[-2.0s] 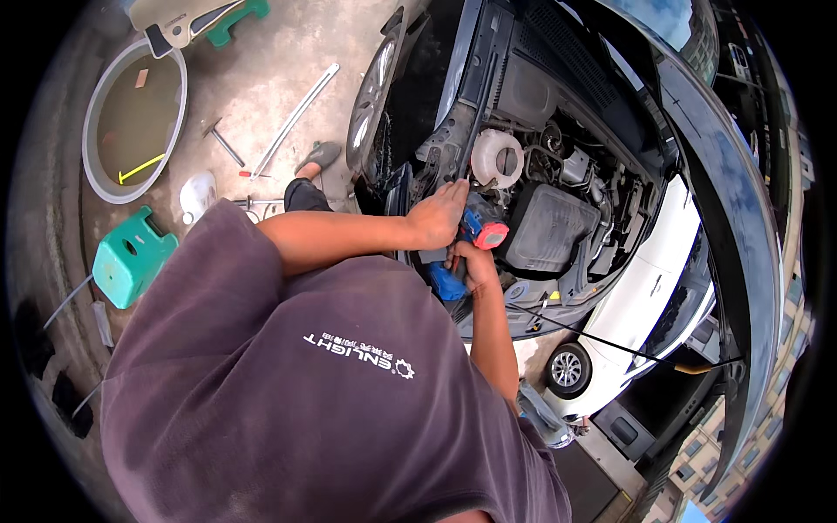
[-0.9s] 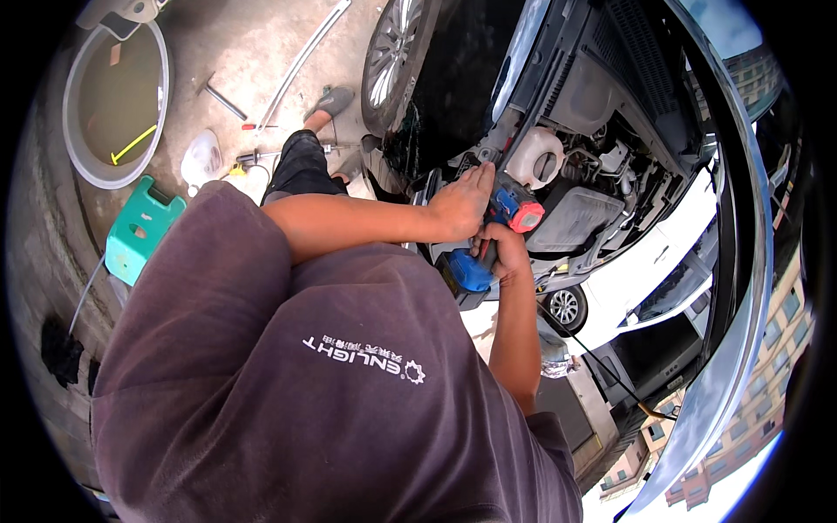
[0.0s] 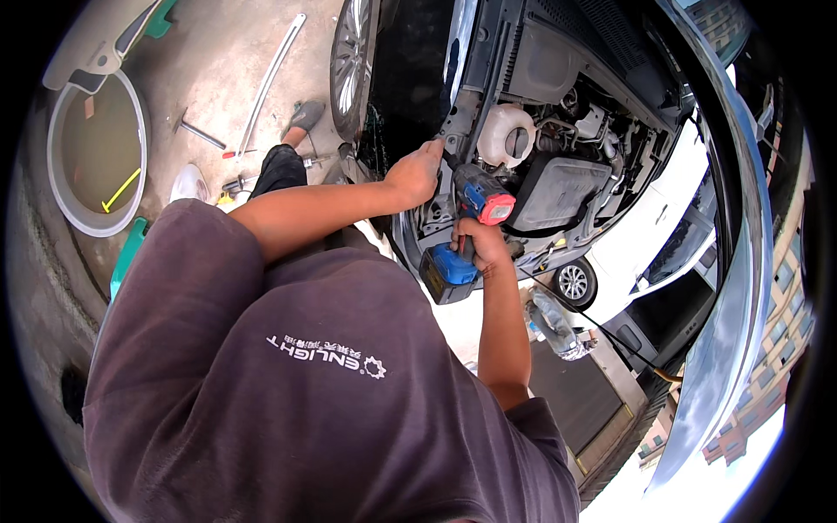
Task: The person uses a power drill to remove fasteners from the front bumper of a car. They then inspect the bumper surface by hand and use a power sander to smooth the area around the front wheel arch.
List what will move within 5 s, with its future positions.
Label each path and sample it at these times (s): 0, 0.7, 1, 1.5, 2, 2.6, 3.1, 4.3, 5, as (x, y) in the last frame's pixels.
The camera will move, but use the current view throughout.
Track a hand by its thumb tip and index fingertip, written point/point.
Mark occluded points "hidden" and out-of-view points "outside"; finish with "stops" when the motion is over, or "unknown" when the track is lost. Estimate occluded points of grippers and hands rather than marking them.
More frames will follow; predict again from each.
blue and red cordless impact drill: (476, 212) (463, 213) (468, 233) (475, 272) (445, 318) (454, 319) (482, 313) (452, 340) (442, 339)
left hand: (429, 172)/(440, 143) (436, 160)/(453, 150) (445, 167)/(466, 161) (473, 180)/(493, 167) outside (553, 55)/(559, 44) (424, 186)/(416, 174) (404, 166)/(396, 143) (386, 174)/(388, 147)
right hand: (458, 226)/(457, 222) (441, 224)/(442, 220) (446, 251)/(445, 229) (454, 290)/(460, 246) (419, 334)/(430, 299) (432, 331)/(443, 300) (460, 326)/(467, 295) (433, 353)/(441, 325) (425, 349)/(432, 322)

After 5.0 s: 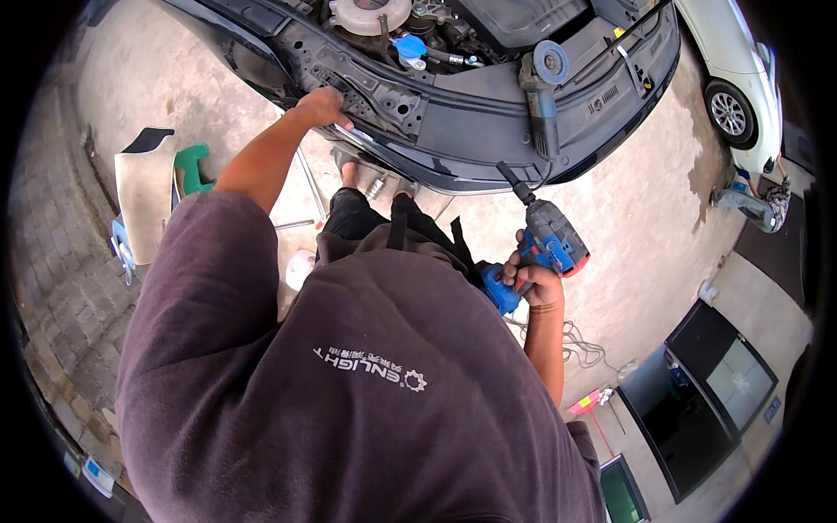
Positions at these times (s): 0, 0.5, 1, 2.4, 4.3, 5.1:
blue and red cordless impact drill: (545, 248) (540, 263) (536, 259) (446, 304) (452, 289) (440, 268)
left hand: (347, 130)/(334, 113) (349, 123)/(337, 104) (359, 126)/(341, 110) (339, 114)/(348, 93) (340, 117)/(344, 94) unknown
right hand: (523, 276)/(517, 233) (519, 290)/(514, 245) (513, 284)/(512, 242) (405, 315)/(432, 275) (414, 300)/(434, 271) (405, 280)/(429, 236)

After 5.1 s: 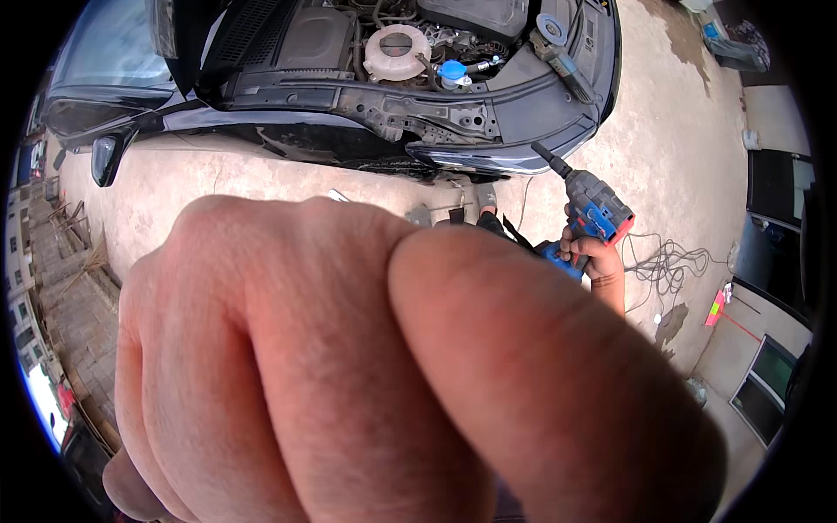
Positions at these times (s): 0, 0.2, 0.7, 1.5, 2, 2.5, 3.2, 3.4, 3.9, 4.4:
left hand: (200, 461)/(234, 455) (243, 510)/(277, 493) (264, 479)/(303, 461) (252, 477)/(307, 453) (236, 469)/(305, 446) (225, 475)/(303, 448) (202, 508)/(315, 456) (208, 320)/(332, 266) (393, 148)/(384, 164) (389, 142)/(380, 160)

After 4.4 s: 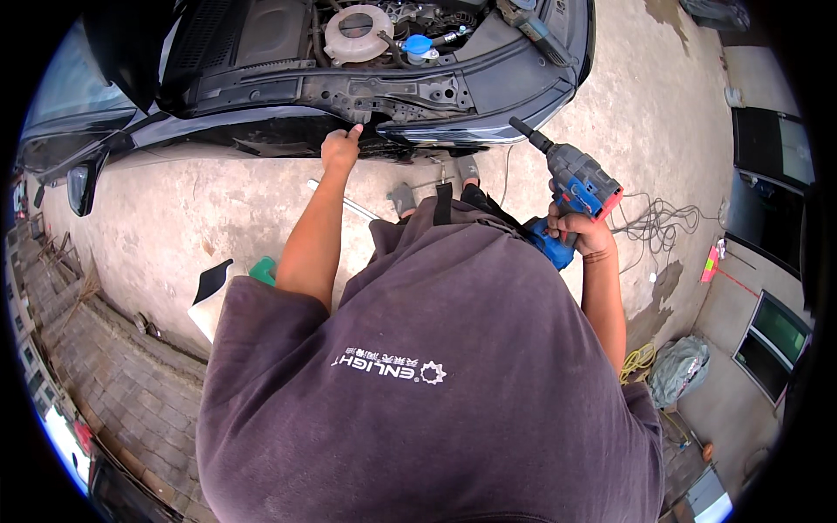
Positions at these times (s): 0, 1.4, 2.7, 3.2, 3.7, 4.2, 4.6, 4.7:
blue and red cordless impact drill: (577, 194) (584, 157) (536, 99) (552, 96) (557, 98) (553, 99) (523, 102) (514, 99)
left hand: (361, 126)/(354, 146) (358, 142)/(356, 161) (425, 285)/(418, 291) (421, 258)/(413, 263) (423, 261)/(415, 267) (425, 254)/(418, 262) (417, 205)/(413, 213) (402, 189)/(393, 191)
right hand: (560, 225)/(552, 187) (574, 189)/(556, 154) (539, 121)/(503, 106) (556, 119)/(522, 101) (561, 120)/(528, 102) (554, 123)/(523, 107) (529, 130)/(498, 117) (520, 130)/(490, 117)

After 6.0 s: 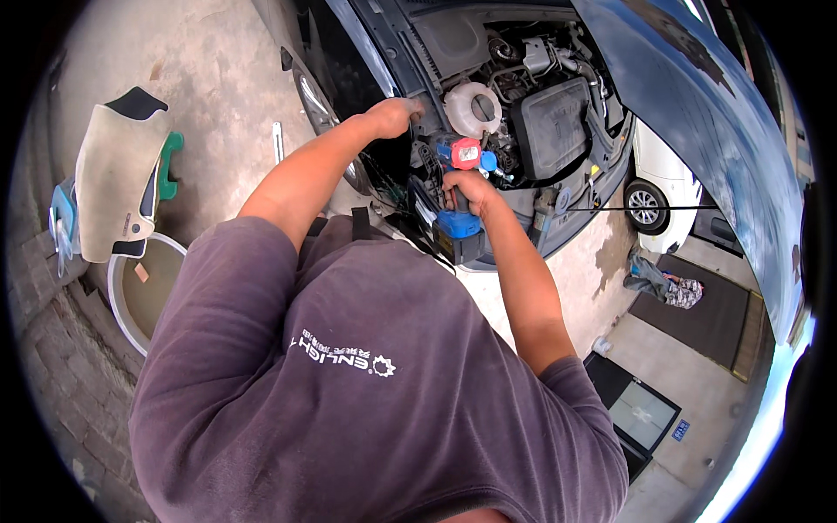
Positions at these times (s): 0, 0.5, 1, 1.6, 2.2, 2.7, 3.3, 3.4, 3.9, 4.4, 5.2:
blue and red cordless impact drill: (459, 166) (458, 157) (454, 164) (458, 180) (447, 184) (444, 182) (444, 181) (444, 179) (453, 154) (463, 157) (456, 162)
left hand: (400, 117)/(420, 113) (401, 115)/(421, 114) (401, 116)/(419, 115) (413, 131)/(407, 138) (406, 125)/(402, 126) (411, 119)/(415, 122) (413, 109)/(416, 116) (413, 112)/(414, 119) (406, 106)/(407, 106) (410, 104)/(411, 106) (413, 102)/(412, 106)
right hand: (444, 185)/(445, 186) (444, 177)/(446, 180) (438, 185)/(441, 184) (435, 191)/(436, 195) (425, 192)/(426, 195) (421, 190)/(424, 189) (421, 191)/(423, 192) (422, 189)/(425, 189) (438, 171)/(446, 163) (445, 176)/(446, 176) (443, 185)/(443, 181)

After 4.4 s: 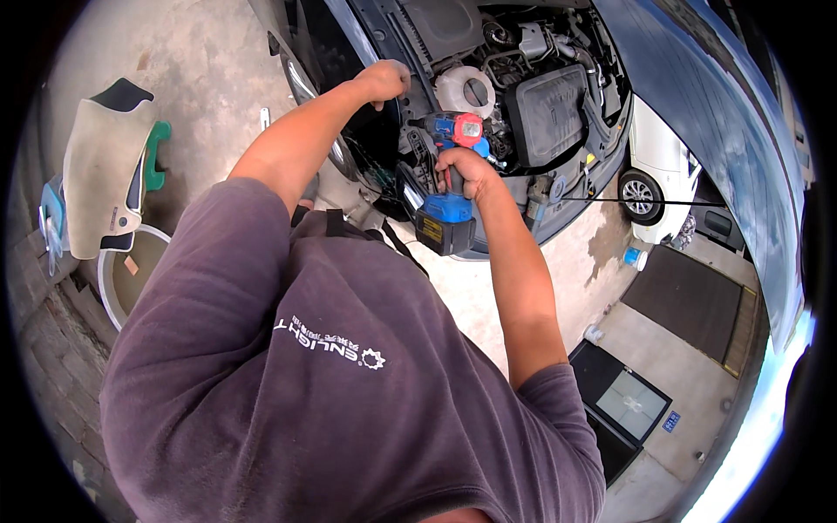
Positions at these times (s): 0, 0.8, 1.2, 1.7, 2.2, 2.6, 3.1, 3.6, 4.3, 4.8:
blue and red cordless impact drill: (455, 144) (447, 149) (449, 150) (441, 183) (436, 253) (404, 296) (320, 325) (285, 284) (297, 250) (306, 244)
left hand: (401, 89)/(402, 91) (404, 86)/(403, 90) (405, 84)/(402, 88) (407, 85)/(404, 88) (405, 81)/(402, 84) (404, 84)/(398, 84) (390, 151)/(413, 123) (392, 155)/(417, 126) (415, 157)/(416, 129) (417, 158)/(413, 128)
right hand: (436, 163)/(438, 163) (434, 172)/(433, 169) (434, 173)/(434, 169) (422, 201)/(424, 196) (407, 255)/(411, 247) (379, 287)/(382, 287) (299, 317)/(304, 319) (274, 277)/(278, 279) (292, 242)/(293, 251) (300, 242)/(300, 245)

